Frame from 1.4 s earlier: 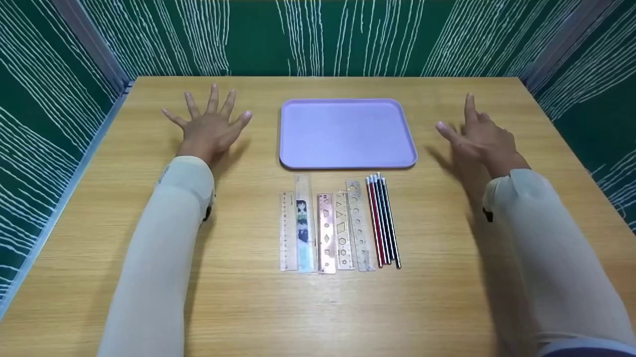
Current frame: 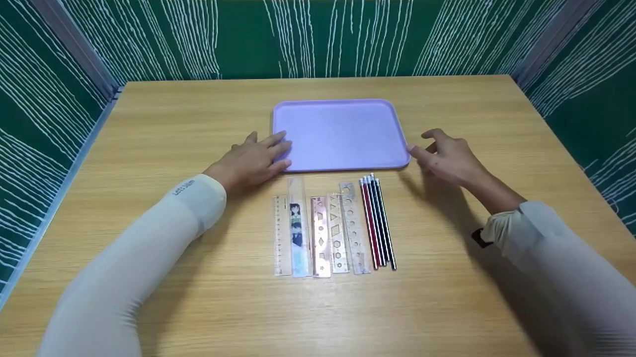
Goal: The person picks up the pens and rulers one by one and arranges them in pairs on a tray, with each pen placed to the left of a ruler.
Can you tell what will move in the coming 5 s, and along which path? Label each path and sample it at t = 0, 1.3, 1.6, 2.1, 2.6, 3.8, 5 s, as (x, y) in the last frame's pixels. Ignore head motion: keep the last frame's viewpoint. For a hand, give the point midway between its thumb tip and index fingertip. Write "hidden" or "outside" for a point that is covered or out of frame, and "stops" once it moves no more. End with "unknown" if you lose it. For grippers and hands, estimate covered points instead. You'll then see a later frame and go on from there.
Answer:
dark blue striped pencil: (387, 223) (387, 223) (387, 223) (387, 223) (385, 224) (390, 224) (380, 206)
right hand: (428, 138) (391, 184) (389, 192) (389, 199) (392, 204) (396, 210) (388, 189)

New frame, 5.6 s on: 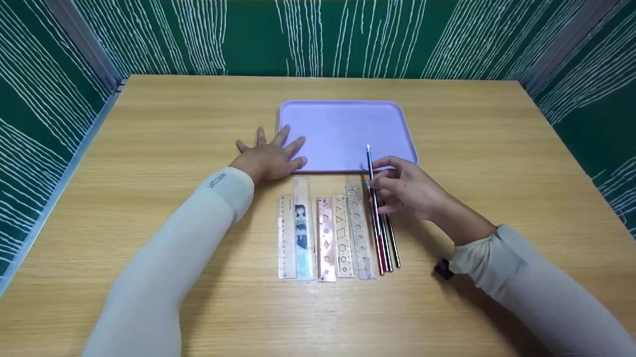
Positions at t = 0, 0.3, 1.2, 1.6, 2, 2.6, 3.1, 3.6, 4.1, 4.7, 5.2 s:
dark blue striped pencil: (374, 191) (367, 181) (349, 161) (343, 154) (334, 149) (327, 144) (320, 140) (317, 139) (310, 136) stops
right hand: (384, 174) (378, 167) (359, 147) (352, 140) (344, 135) (337, 130) (331, 126) (326, 125) (321, 124) (321, 122) (320, 130)

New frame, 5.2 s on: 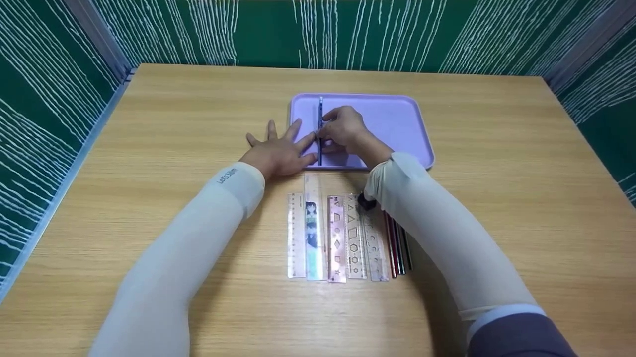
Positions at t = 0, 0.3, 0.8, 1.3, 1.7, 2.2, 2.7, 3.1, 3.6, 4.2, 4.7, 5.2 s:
dark green striped pencil: (407, 249) (407, 249) (407, 249) (407, 249) (407, 249) (407, 249) (407, 249) (407, 249) (407, 249) (407, 249) (407, 249) (426, 249)
right hand: (332, 125) (331, 130) (332, 132) (340, 134) (350, 139) (357, 152) (367, 163) (372, 174) (378, 182) (382, 189) (386, 194) (382, 200)

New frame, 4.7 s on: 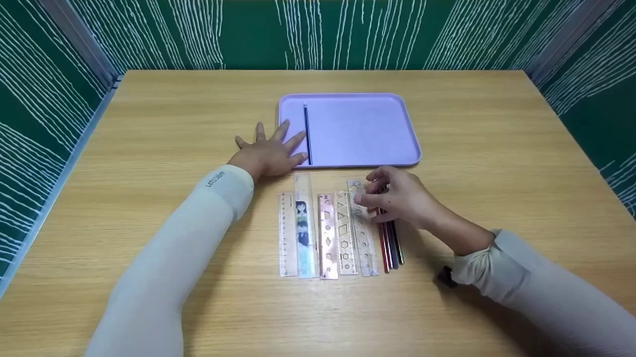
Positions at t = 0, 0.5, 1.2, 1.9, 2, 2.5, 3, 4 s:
dark green striped pencil: (396, 234) (396, 238) (409, 217) (430, 217) (433, 218) (450, 220) (467, 222) (505, 225)
right hand: (374, 190) (370, 196) (364, 200) (364, 204) (364, 204) (364, 205) (364, 202) (362, 197)

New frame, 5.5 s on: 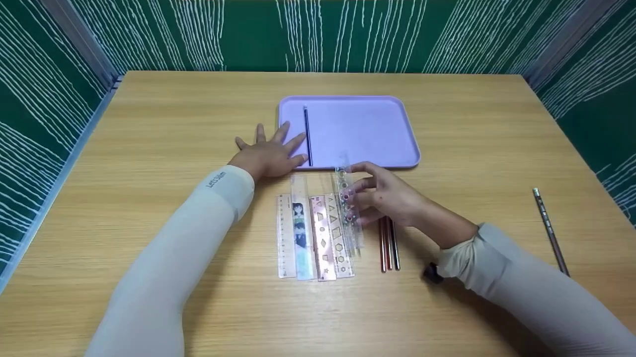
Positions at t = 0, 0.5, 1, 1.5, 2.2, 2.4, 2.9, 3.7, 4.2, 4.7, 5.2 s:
clear stencil ruler with round holes: (349, 201) (347, 191) (345, 181) (341, 170) (333, 154) (333, 149) (329, 144) (325, 135) (322, 131) stops
dark green striped pencil: (552, 233) (565, 238) stops
right hand: (361, 184) (358, 176) (357, 165) (353, 152) (347, 136) (346, 132) (344, 127) (338, 119) (336, 116) (335, 119) (336, 121)

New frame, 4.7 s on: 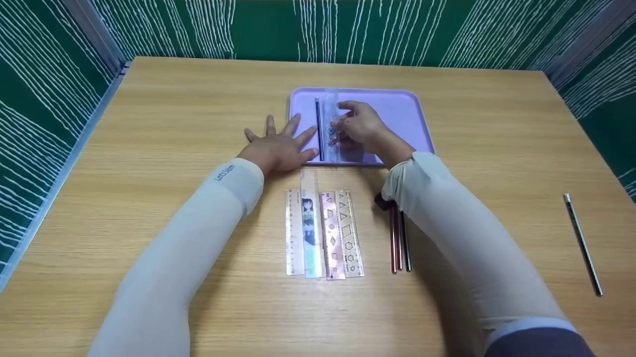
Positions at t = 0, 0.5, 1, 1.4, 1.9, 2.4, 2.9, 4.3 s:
right hand: (348, 112) (349, 115) (345, 118) (344, 120) (344, 121) (348, 118) (366, 112) (488, 145)

